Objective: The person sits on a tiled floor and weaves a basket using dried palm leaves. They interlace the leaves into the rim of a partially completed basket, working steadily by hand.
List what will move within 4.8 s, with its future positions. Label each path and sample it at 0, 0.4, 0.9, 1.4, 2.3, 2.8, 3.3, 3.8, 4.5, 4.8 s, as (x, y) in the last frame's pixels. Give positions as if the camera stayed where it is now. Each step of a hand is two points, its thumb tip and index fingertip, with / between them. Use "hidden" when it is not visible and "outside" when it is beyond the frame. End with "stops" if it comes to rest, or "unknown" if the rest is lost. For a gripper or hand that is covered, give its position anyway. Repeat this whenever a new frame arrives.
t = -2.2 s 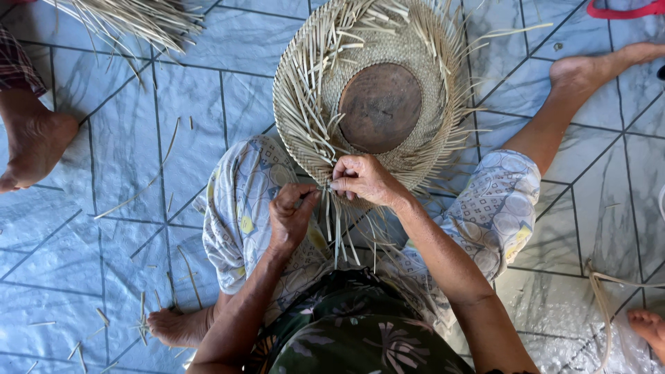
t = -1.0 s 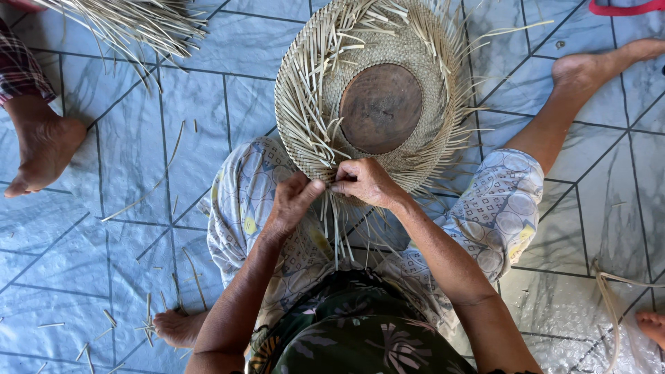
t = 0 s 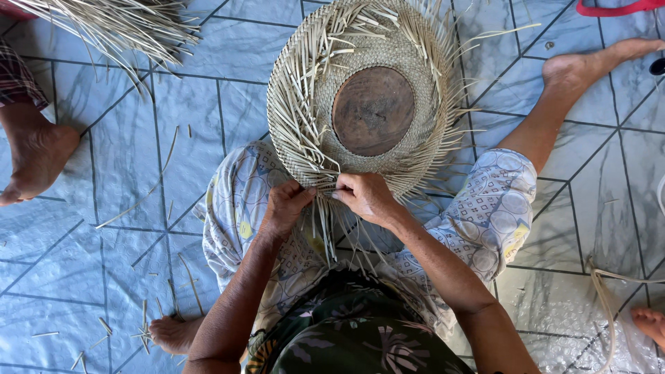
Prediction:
left hand: (316, 185)/(309, 201) (316, 189)/(302, 205) (327, 186)/(313, 196) (328, 183)/(318, 192) (314, 186)/(304, 206) (322, 195)/(305, 210) (326, 201)/(313, 203) (318, 197)/(322, 194) (323, 199)/(316, 196) (320, 191)/(315, 191)

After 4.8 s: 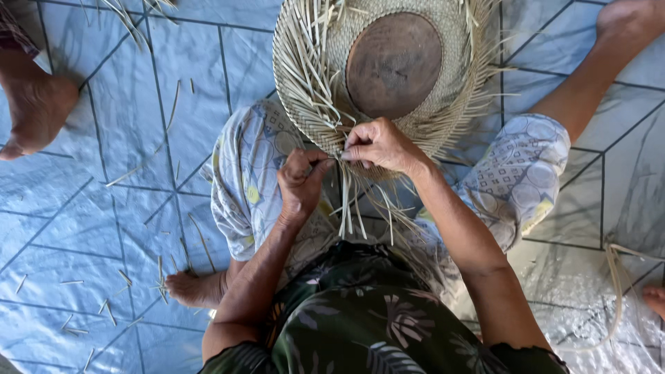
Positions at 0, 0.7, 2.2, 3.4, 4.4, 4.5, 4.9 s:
left hand: (330, 156)/(324, 156) (330, 159)/(317, 158) (327, 147)/(312, 170) (326, 150)/(308, 164) (315, 147)/(308, 165) stops
right hand: (342, 156)/(346, 151) (343, 160)/(346, 155) (340, 162)/(342, 159) (334, 156)/(335, 156) stops

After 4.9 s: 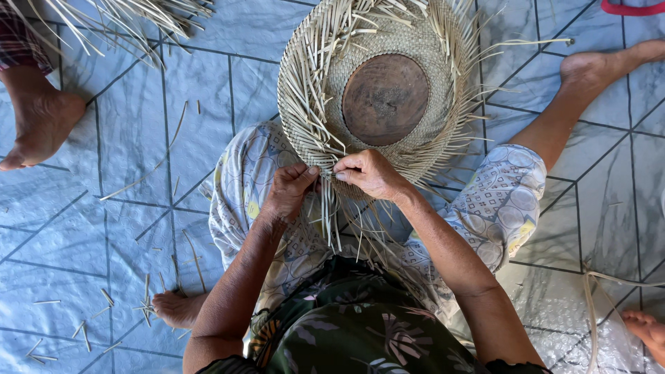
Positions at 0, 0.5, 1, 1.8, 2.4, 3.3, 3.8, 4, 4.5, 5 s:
left hand: (319, 167)/(312, 186) (315, 168)/(304, 188) (320, 168)/(318, 187) (318, 168)/(316, 189) (319, 172)/(318, 181) (323, 166)/(323, 177) (311, 172)/(306, 159) (321, 181)/(322, 178) stops

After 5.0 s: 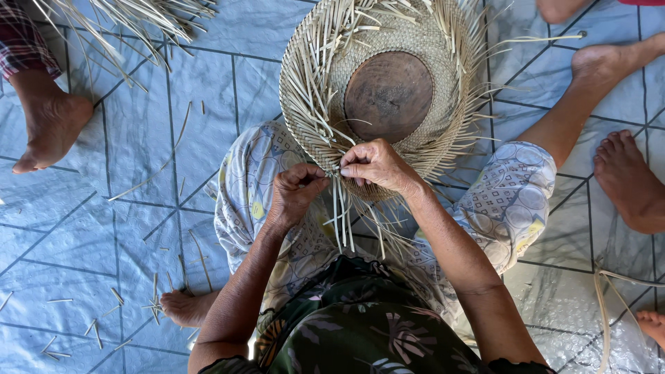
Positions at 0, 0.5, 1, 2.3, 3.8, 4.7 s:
left hand: (330, 181)/(324, 176) (335, 175)/(328, 171) (339, 177)/(333, 174) (325, 168)/(311, 184) (327, 176)/(313, 185) (317, 168)/(316, 190)
right hand: (344, 173)/(344, 168) (346, 173)/(347, 168) (341, 173)/(343, 169) (359, 181)/(356, 176) (337, 176)/(337, 175) (337, 180)/(337, 178)

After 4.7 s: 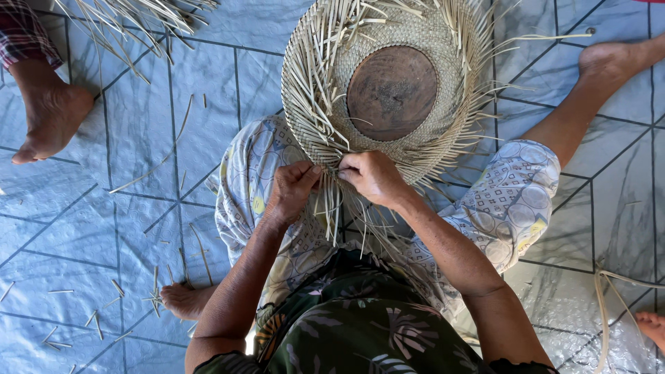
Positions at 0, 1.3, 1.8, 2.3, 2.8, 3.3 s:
left hand: (319, 163)/(318, 185) (317, 168)/(311, 156) (329, 182)/(327, 180) (322, 181)/(322, 177) (325, 176)/(325, 174) (327, 172)/(325, 169)

